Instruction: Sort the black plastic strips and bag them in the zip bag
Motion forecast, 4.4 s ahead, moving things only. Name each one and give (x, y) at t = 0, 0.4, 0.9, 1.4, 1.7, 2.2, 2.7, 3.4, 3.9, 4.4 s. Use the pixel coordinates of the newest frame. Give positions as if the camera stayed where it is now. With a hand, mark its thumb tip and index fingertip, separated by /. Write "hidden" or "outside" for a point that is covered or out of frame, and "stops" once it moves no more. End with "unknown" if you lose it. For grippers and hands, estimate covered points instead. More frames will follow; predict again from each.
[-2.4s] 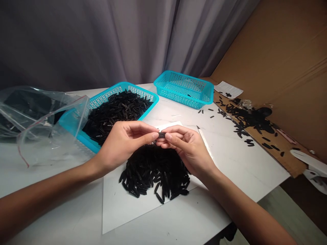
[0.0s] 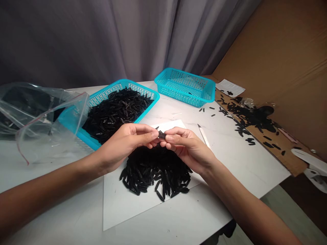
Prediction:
pile of black plastic strips: (156, 169) (156, 169) (156, 169) (156, 169) (156, 169) (156, 169) (158, 179) (157, 174) (162, 175) (153, 166)
left hand: (161, 134)/(159, 142) (159, 126)/(160, 134) (161, 131)/(160, 131) (162, 131)/(163, 135) (163, 133)/(163, 133) (141, 110)/(141, 110) (160, 157)/(161, 147) (144, 177)/(129, 139) (156, 180)/(141, 131) (152, 179)/(147, 133)
right hand: (164, 138)/(166, 135) (167, 138)/(163, 137) (165, 136)/(165, 129) (165, 133)/(165, 136) (165, 133)/(165, 138) (162, 132)/(159, 133) (152, 144)/(148, 128) (142, 151)/(133, 139) (162, 149)/(149, 132) (153, 188)/(150, 137)

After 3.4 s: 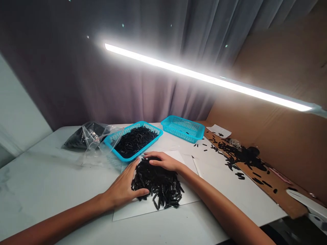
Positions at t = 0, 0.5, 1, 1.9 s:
left hand: (146, 189)/(140, 158) (155, 194)/(149, 154) (152, 196)/(153, 157) (151, 169)/(153, 160)
right hand: (148, 163)/(143, 158) (160, 162)/(154, 154) (152, 199)/(154, 159) (159, 178)/(160, 158)

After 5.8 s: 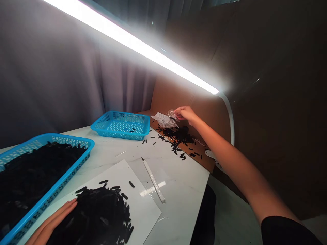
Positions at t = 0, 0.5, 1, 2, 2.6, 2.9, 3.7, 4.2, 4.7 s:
small clear zip bag: (172, 118) (159, 138) (137, 175) (128, 191) (173, 121) (166, 129) stops
black plastic strip: hidden hidden hidden hidden (132, 204) (139, 198) (132, 196) (132, 203) (132, 208)
right hand: (172, 110)/(173, 110) (161, 130)/(159, 132) (140, 157)/(135, 160) (126, 171)/(124, 179) (180, 110)/(178, 111) (178, 115)/(178, 115) (138, 196)/(134, 195) (138, 203)/(135, 206) (138, 208)/(134, 215)

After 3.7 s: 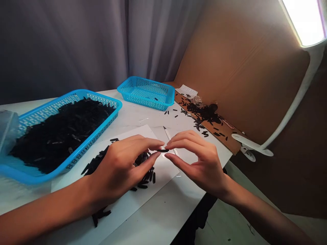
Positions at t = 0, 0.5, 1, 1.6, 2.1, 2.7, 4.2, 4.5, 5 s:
black plastic strip: (163, 150) (164, 155) (166, 159) (167, 160) hidden hidden hidden hidden hidden
black plastic strip: hidden hidden hidden hidden hidden (152, 146) (137, 130) hidden hidden
left hand: (157, 153)/(163, 146) (156, 156)/(162, 148) (158, 157)/(165, 149) (160, 160)/(165, 152) (148, 165)/(149, 141) (148, 146)/(151, 141) (134, 131)/(132, 136) (93, 106)/(86, 109) (135, 153)/(136, 150)
right hand: (167, 152)/(165, 150) (168, 157)/(167, 158) (171, 161)/(168, 164) (170, 164)/(167, 164) (184, 119)/(182, 113) (158, 146)/(156, 147) (157, 149)/(153, 151) (149, 159)/(144, 150) (158, 160)/(150, 157)

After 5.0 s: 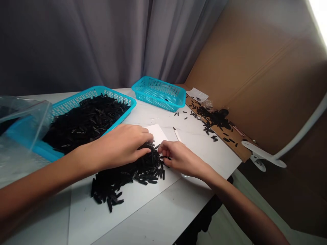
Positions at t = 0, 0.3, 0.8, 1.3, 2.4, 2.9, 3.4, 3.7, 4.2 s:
black plastic strip: hidden (161, 146) (168, 136) (173, 139) hidden hidden hidden hidden hidden
black plastic strip: hidden hidden (176, 147) (180, 150) (174, 148) (167, 140) stops
left hand: (148, 149)/(148, 146) (157, 146)/(160, 144) (162, 136)/(164, 136) (167, 140)/(166, 142) (119, 95)/(112, 90) (165, 144)/(164, 148) (164, 143)/(163, 145) (169, 145)/(166, 143) (154, 116)/(160, 137)
right hand: (168, 159)/(160, 155) (162, 149)/(164, 141) (171, 141)/(172, 134) (175, 142)/(176, 141) (170, 138)/(171, 136) (171, 136)/(174, 132) (174, 137)/(172, 140) (174, 137)/(173, 139) (174, 139)/(175, 141)

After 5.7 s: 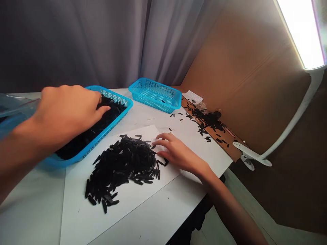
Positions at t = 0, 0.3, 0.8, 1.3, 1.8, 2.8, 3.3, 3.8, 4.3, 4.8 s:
black plastic strip: hidden (156, 145) (163, 142) (167, 139) hidden hidden hidden hidden hidden hidden
black plastic strip: hidden hidden hidden hidden hidden (166, 140) (168, 140) (169, 140) (155, 136) (143, 132)
left hand: (109, 105)/(94, 111) (134, 122)/(129, 120) (157, 142)/(157, 142) (161, 139)/(159, 144) (112, 103)/(99, 105) (159, 142)/(161, 141) (160, 139)/(162, 143) (166, 140)/(165, 149) (105, 100)/(95, 103) (138, 129)/(140, 130)
right hand: (158, 149)/(152, 146) (160, 144)/(158, 147) (165, 141)/(165, 145) (170, 135)/(165, 145) (158, 153)/(154, 150) (170, 143)/(169, 141) (172, 139)/(170, 143) (174, 136)/(170, 145) (158, 151)/(151, 142) (152, 144)/(151, 145)

